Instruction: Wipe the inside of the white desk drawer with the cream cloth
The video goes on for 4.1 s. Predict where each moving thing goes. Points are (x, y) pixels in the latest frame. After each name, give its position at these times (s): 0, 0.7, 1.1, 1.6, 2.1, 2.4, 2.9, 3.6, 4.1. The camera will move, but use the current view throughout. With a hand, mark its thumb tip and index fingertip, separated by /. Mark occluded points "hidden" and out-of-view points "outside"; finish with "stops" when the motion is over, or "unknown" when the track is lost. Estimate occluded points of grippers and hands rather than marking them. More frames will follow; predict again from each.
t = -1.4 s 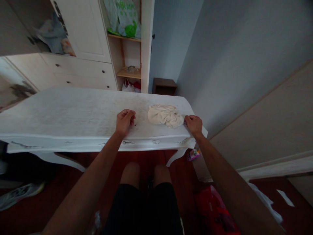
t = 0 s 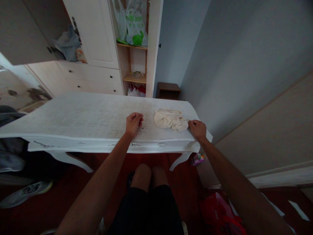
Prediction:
right hand: (191, 122)/(191, 128) (191, 121)/(192, 128) (191, 122)/(193, 128) (191, 121)/(192, 128) (191, 122)/(192, 128) (192, 122)/(193, 128) (192, 121)/(192, 128) (193, 132)/(191, 139) (165, 143)/(162, 147)

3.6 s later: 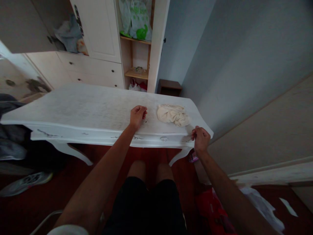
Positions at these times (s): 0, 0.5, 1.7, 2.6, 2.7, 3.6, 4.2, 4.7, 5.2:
cream cloth: (173, 115) (173, 115) (173, 115) (173, 115) (173, 115) (173, 115) (173, 115) (173, 115) (162, 129)
white desk drawer: (164, 139) (164, 141) (166, 149) (167, 165) (168, 167) (164, 170) stops
left hand: (146, 109)/(145, 111) (147, 109)/(146, 111) (146, 109)/(145, 111) (146, 110)/(146, 112) (146, 110)/(146, 112) (147, 111)/(146, 113) (151, 113)/(151, 116) (187, 117)/(178, 99) unknown
right hand: (196, 127)/(193, 134) (167, 137)/(164, 141) (167, 155)/(163, 159) (170, 189)/(162, 194) (170, 191)/(163, 197) (168, 201)/(159, 206) (171, 203)/(159, 205) (170, 204)/(158, 207) (170, 203)/(158, 204)

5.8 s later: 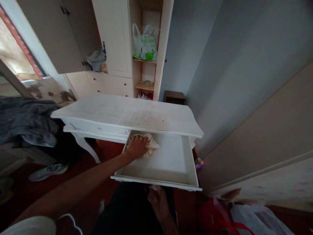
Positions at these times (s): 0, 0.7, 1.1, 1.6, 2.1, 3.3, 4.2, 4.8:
cream cloth: (146, 144) (143, 140) (140, 148) (139, 153) (140, 149) (142, 147) (167, 144) (168, 163)
white desk drawer: (159, 160) (160, 160) (161, 160) (161, 160) (160, 160) (159, 159) (150, 159) (152, 159)
left hand: (148, 150)/(147, 140) (146, 147)/(141, 134) (146, 143)/(140, 132) (149, 156)/(153, 144) (144, 143)/(148, 135) (148, 140)/(145, 134) (181, 148)/(181, 143) (179, 175)/(183, 174)
right hand: (158, 186)/(149, 189) (157, 186)/(149, 188) (157, 186)/(149, 188) (157, 186)/(149, 189) (157, 186)/(150, 189) (157, 185)/(149, 189) (156, 185)/(152, 186) (155, 186)/(153, 184)

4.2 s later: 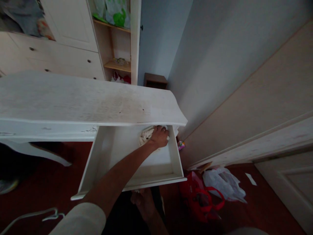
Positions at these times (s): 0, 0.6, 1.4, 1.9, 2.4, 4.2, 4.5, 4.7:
cream cloth: (151, 136) (153, 157) (116, 167) (124, 155) (138, 144) hidden (136, 131) (144, 130)
white desk drawer: (132, 159) (134, 157) (138, 156) stops
left hand: (166, 139)/(166, 133) (165, 169)/(169, 166) (123, 181)/(136, 170) (117, 156)/(129, 148) (143, 156)/(148, 143) unknown

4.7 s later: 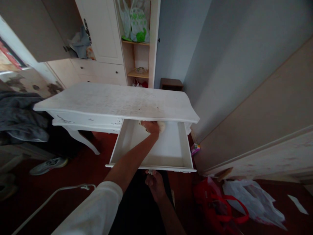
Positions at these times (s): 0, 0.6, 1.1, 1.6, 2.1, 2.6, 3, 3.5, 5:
cream cloth: (157, 126) (174, 130) (176, 132) (175, 134) (173, 147) (171, 158) (171, 160) (142, 160) (169, 160)
left hand: (151, 119)/(143, 119) (171, 123)/(163, 120) (180, 127)/(175, 122) (178, 129)/(179, 125) (176, 145)/(182, 141) (175, 161)/(179, 159) (173, 162)/(179, 163) (146, 161)/(153, 161) (178, 166)/(183, 162)

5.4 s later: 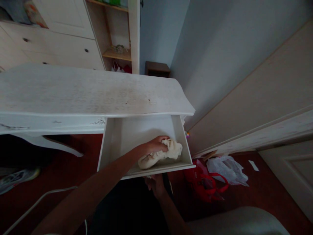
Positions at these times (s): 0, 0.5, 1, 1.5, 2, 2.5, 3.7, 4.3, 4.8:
cream cloth: (149, 156) (125, 153) (124, 130) (123, 133) (116, 157) (103, 141) (107, 190) (131, 172) (182, 142)

